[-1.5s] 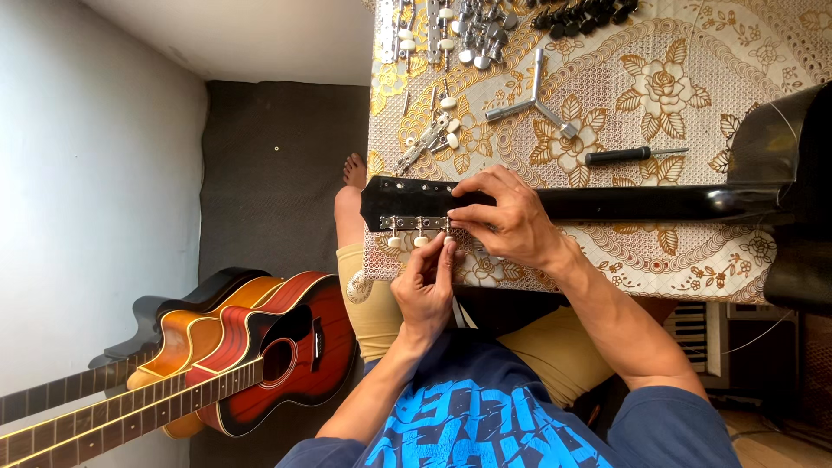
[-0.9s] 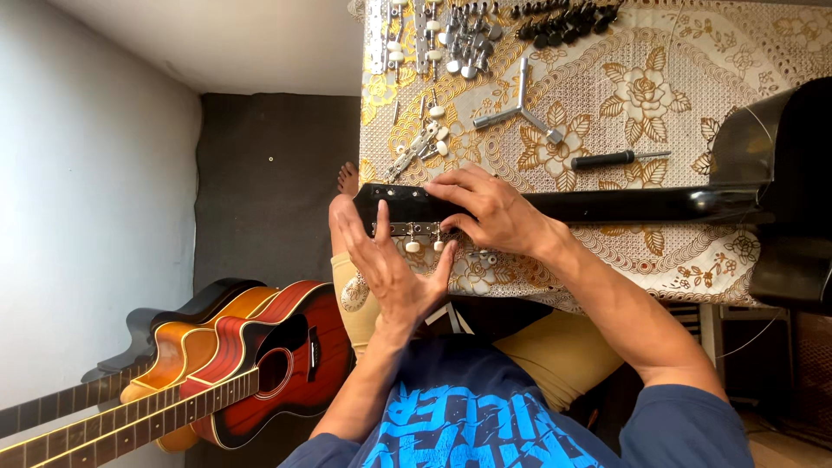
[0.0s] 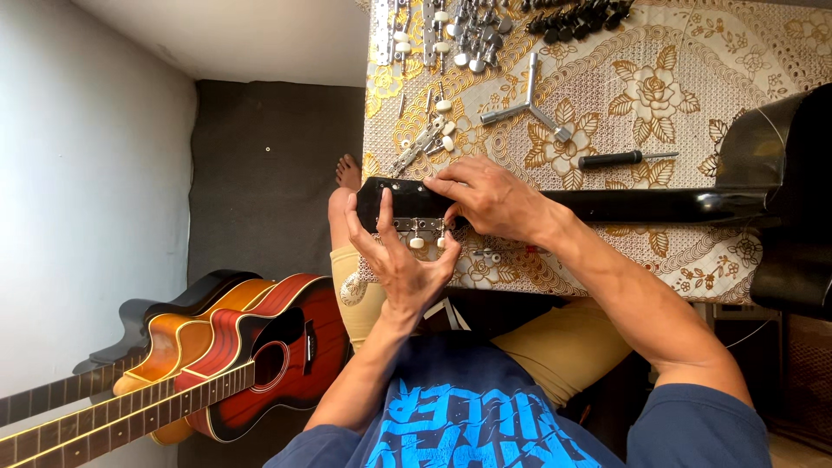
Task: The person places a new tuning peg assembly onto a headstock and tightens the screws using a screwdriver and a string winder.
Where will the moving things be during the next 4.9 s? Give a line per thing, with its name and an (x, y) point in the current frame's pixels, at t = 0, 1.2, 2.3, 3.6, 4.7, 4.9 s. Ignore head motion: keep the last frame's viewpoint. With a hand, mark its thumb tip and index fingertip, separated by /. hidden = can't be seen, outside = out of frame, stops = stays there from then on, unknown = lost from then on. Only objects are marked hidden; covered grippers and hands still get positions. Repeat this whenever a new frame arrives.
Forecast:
three-peg tuner strip with white knobs: (415, 227) (433, 225) (434, 229) (435, 232) (414, 228) (414, 228)
left hand: (445, 233)/(386, 189) (442, 226)/(419, 144) (442, 236)/(416, 152) (444, 230)/(410, 140) (343, 205)/(347, 185) (354, 200)/(350, 175)
right hand: (440, 220)/(427, 186) (442, 222)/(427, 166) (448, 231)/(427, 167) (445, 223)/(429, 163) (497, 169)/(489, 158) (511, 167)/(513, 167)

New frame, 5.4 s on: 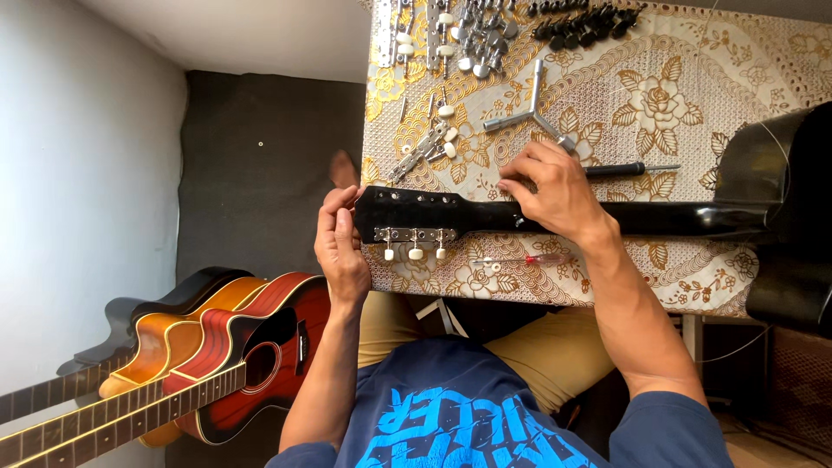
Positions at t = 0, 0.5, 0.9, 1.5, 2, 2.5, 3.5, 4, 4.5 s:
small metal tuner post: (403, 108) (403, 108) (405, 111) (358, 115) (331, 201) hidden hidden hidden hidden
left hand: (338, 211)/(351, 190) (373, 119)/(372, 108) (400, 113)/(410, 118) (357, 123)/(355, 114) (329, 213)/(334, 206) (340, 224)/(337, 220) (445, 250)/(446, 256) (451, 247)/(454, 254) (444, 251)/(440, 255)
right hand: (503, 184)/(504, 178) (506, 177)/(504, 179) (510, 179)/(509, 179) (506, 179)/(507, 179) (482, 184)/(487, 183) stops

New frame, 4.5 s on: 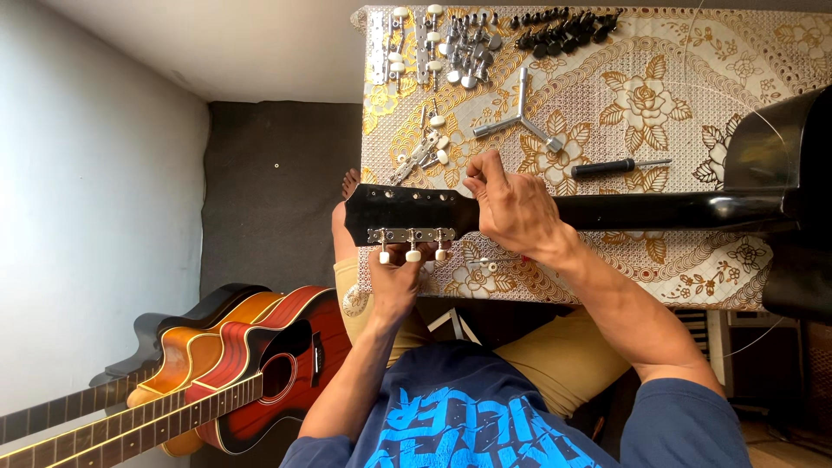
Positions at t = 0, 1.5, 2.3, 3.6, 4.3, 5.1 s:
left hand: (439, 248)/(436, 252) (437, 248)/(438, 243) (433, 258)/(430, 257) (429, 246)/(422, 224) (429, 238)/(427, 224) (435, 234)/(437, 231)
right hand: (469, 184)/(473, 177) (468, 182)/(474, 177) (466, 182)/(472, 177) (487, 175)/(486, 172) (475, 209)/(463, 212) (445, 231)/(443, 235)

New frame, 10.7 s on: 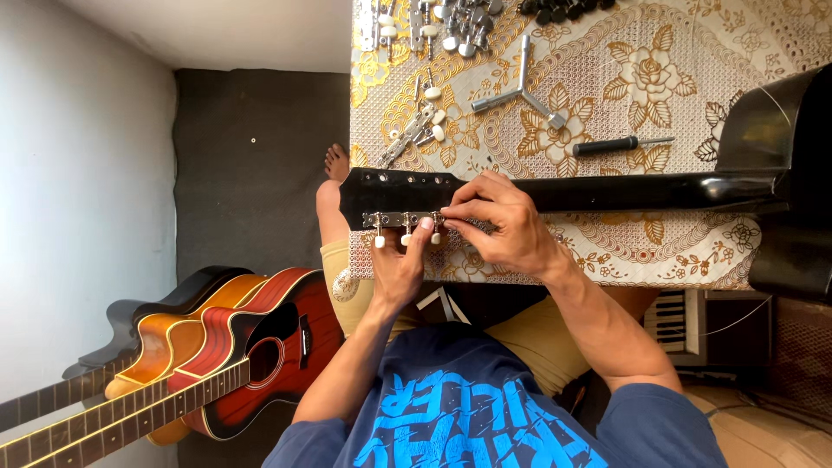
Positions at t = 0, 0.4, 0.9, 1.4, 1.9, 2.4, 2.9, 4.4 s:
black-handled screwdriver: (614, 144) (614, 144) (614, 144) (614, 144) (614, 144) (614, 144) (614, 144) (514, 212)
left hand: (430, 211)/(437, 228) (427, 227)/(432, 222) (429, 224)/(434, 212) (426, 230)/(425, 213) (429, 215)/(436, 234) (429, 214)/(436, 241) (430, 224)/(435, 223) (423, 227)/(430, 217)
right hand: (446, 219)/(444, 219) (524, 152)/(518, 149) (493, 156)/(494, 163) (473, 212)/(471, 210) (449, 224)/(449, 224) (447, 221)/(445, 221) (486, 199)/(486, 194) (537, 221)/(543, 198)

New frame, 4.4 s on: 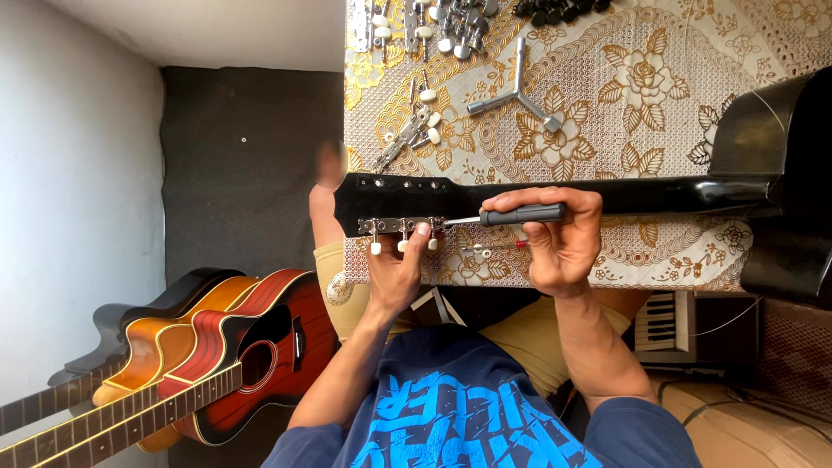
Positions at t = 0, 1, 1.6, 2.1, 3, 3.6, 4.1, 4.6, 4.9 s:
black-handled screwdriver: (511, 216) (500, 222) (495, 226) (463, 234) (478, 229) stops
left hand: (418, 230)/(425, 219) (422, 226)/(431, 218) (422, 216)/(435, 235) (422, 219)/(433, 232) (422, 224)/(428, 231) (423, 228)/(430, 229) (423, 225)/(430, 235) stops
right hand: (535, 226)/(541, 203) (514, 233)/(523, 212) (508, 239)/(515, 219) (467, 245)/(463, 221) (480, 244)/(486, 229) (488, 233)/(482, 230) (486, 239)/(485, 231) (491, 237)/(487, 232) (494, 242)/(490, 233)

